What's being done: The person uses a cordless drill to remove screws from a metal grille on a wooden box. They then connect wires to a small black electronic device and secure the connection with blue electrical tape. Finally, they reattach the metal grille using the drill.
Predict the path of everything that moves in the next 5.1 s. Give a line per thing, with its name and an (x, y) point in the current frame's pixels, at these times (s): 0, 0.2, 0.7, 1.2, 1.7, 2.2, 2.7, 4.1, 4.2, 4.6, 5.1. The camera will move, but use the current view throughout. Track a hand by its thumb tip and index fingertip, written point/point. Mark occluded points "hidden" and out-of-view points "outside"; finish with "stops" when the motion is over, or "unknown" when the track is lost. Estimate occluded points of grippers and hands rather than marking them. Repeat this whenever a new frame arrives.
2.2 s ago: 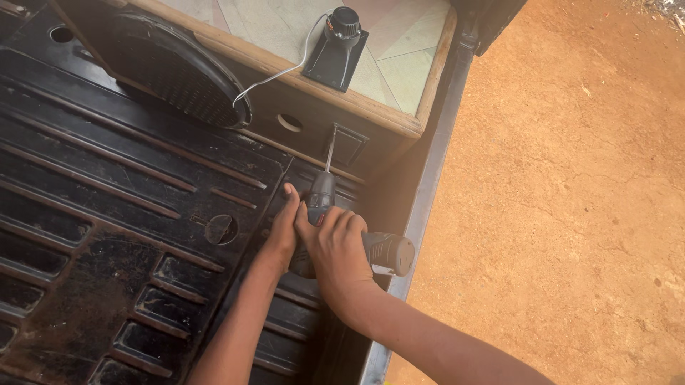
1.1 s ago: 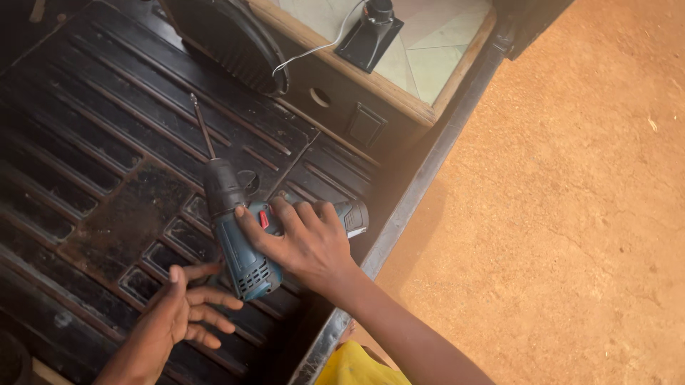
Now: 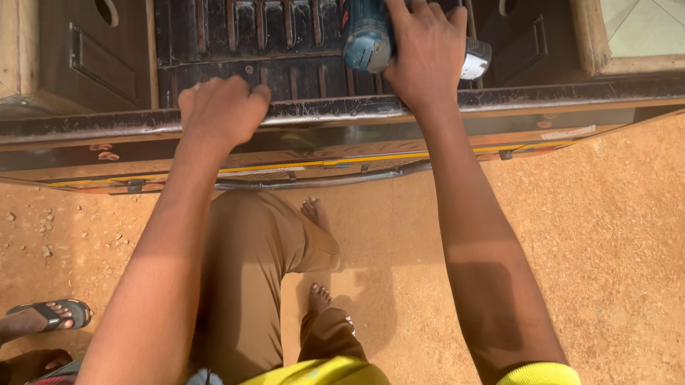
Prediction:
blue cordless drill: (369, 36) (372, 41) (397, 138) (401, 174) (316, 21) outside (444, 69) (288, 19) (315, 42) (402, 8) outside
left hand: (265, 85)/(248, 116) (257, 97)/(243, 135) (275, 190)/(269, 200) (298, 228)/(291, 228) (306, 217)/(292, 211) (268, 194)/(268, 195) outside outside outside outside outside

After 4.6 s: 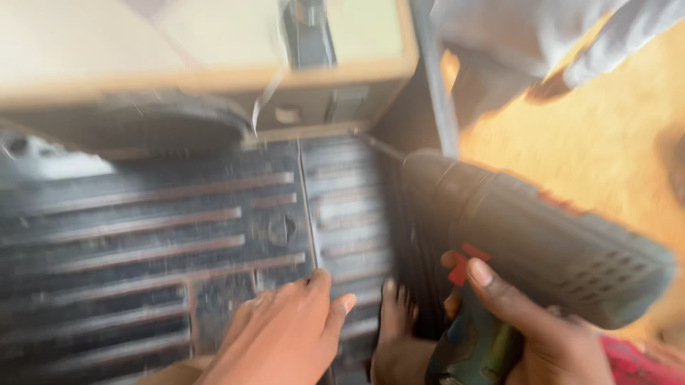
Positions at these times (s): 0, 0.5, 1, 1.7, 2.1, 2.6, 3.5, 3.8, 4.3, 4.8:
blue cordless drill: (519, 251) (420, 254) (384, 216) (380, 217) (382, 217) (388, 218) (364, 229) (387, 251) (385, 236) (364, 241)
left hand: (353, 296)/(318, 293) (358, 187)/(343, 208) (370, 112)/(376, 117) (364, 111)/(369, 113) (365, 111)/(371, 114) (364, 110)/(371, 112) (304, 158)/(313, 159) (288, 197)/(283, 199) (340, 129)/(348, 137) (335, 132)/(340, 136)
right hand: (481, 258)/(517, 202) (388, 270)/(417, 237) (355, 211)/(367, 202) (357, 210)/(355, 201) (363, 211)/(362, 201) (364, 216)/(367, 209) (507, 272)/(511, 253) (351, 242)/(361, 235) (346, 225)/(356, 223) (354, 223)/(365, 223)

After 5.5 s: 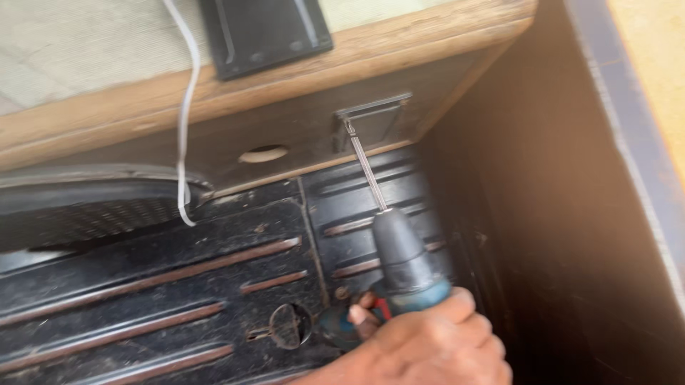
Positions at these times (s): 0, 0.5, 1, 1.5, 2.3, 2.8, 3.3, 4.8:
blue cordless drill: (407, 289) (430, 301) (436, 313) (401, 298) (377, 297) (381, 298) (432, 307) (401, 290)
left hand: (429, 327)/(448, 338) (375, 151)/(365, 155) (356, 122)/(364, 144) (336, 221)/(327, 223) (338, 171)/(344, 171) (342, 167)/(346, 167) (356, 200)/(363, 193) (379, 158)/(384, 163)
right hand: (403, 299)/(417, 287) (392, 324)/(403, 258) (404, 335)/(396, 289) (377, 315)/(375, 289) (345, 304)/(348, 288) (357, 312)/(355, 285) (406, 314)/(410, 277) (381, 292)/(379, 283)

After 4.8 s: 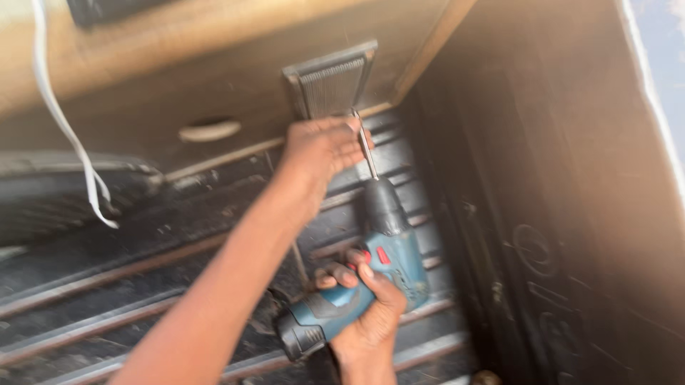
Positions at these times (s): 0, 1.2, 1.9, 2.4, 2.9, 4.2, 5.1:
blue cordless drill: (383, 267) (446, 282) (455, 273) (460, 271) (418, 280) stops
old horn tweeter with metal grille: (332, 86) (342, 107) (303, 196) (260, 263) (247, 346) stops
thin cream speaker wire: hidden hidden (310, 170) (310, 170) (310, 170) (317, 177) (380, 107)
left hand: (354, 123)/(362, 128) (332, 159)/(291, 137) (301, 243)/(305, 231) (256, 313)/(259, 307) (249, 370)/(250, 355) (305, 282)/(290, 257) (255, 279)/(261, 269)
right hand: (362, 271)/(360, 260) (427, 276)/(421, 261) (431, 264)/(426, 263) (431, 267)/(425, 290) (353, 174)/(359, 188) (319, 226)/(302, 227) (359, 115)/(362, 119)

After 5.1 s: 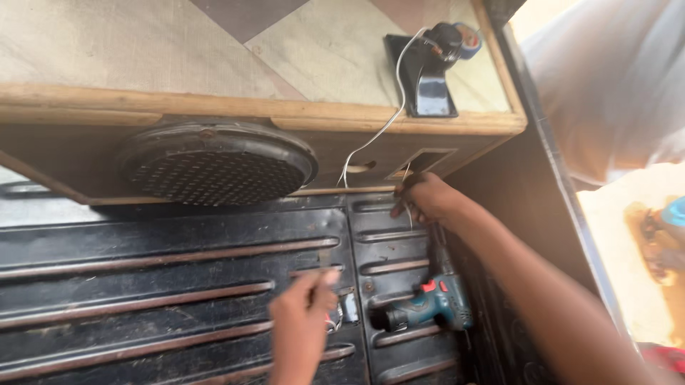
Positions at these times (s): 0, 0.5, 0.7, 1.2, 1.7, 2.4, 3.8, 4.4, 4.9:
thin cream speaker wire: (407, 192) (412, 202) (399, 193) (383, 201) (393, 192) (393, 182) (402, 173) (410, 182) (420, 184)
white lead wire of black tweeter: (394, 115) (394, 115) (394, 115) (394, 115) (394, 115) (394, 115) (418, 104) (422, 108) (437, 115)
left hand: (327, 280)/(324, 278) (361, 259)/(351, 254) (396, 225)/(381, 232) (388, 227)/(386, 228) (376, 235)/(372, 229) (297, 200)/(289, 183) (413, 162)/(410, 151) (416, 152)/(416, 154) (426, 157)/(423, 161)
right hand: (402, 192)/(401, 195) (415, 210)/(409, 211) (399, 206)/(394, 205) (392, 222)/(390, 215) (399, 225)/(394, 216) (419, 219)/(411, 210) (436, 173)/(429, 156) (436, 168)/(444, 165) (455, 166)/(451, 158)

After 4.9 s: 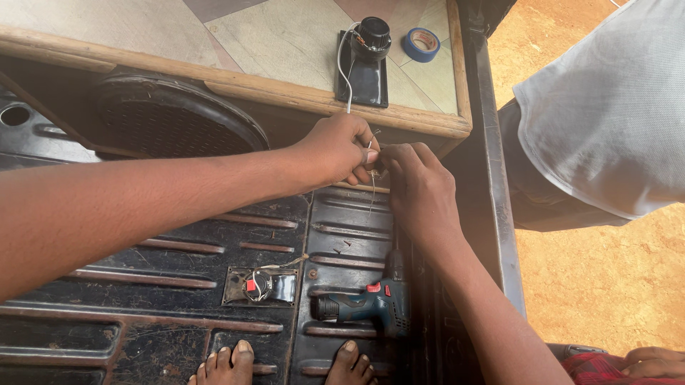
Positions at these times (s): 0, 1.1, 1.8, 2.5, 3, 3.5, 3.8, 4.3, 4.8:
thin cream speaker wire: (374, 182) (372, 168) (371, 165) (372, 162) (373, 169) (372, 170) (371, 165) (371, 166) (384, 164)
white lead wire of black tweeter: (349, 96) (341, 78) (343, 84) (338, 84) (341, 85) (341, 88) (343, 88) (345, 85) (350, 87)
left hand: (374, 152)/(373, 157) (387, 137)/(378, 115) (387, 137)/(380, 120) (376, 140)/(373, 125) (382, 135)/(374, 123) (387, 139)/(378, 129) (379, 144)/(375, 136) (385, 144)/(375, 129) (390, 138)/(385, 127)
right hand: (390, 160)/(384, 151) (400, 153)/(404, 149) (404, 142)/(398, 151) (402, 146)/(398, 155) (389, 158)/(404, 147) (371, 292)/(338, 278) (393, 153)/(403, 157) (400, 154)/(407, 154) (402, 148)/(391, 158)

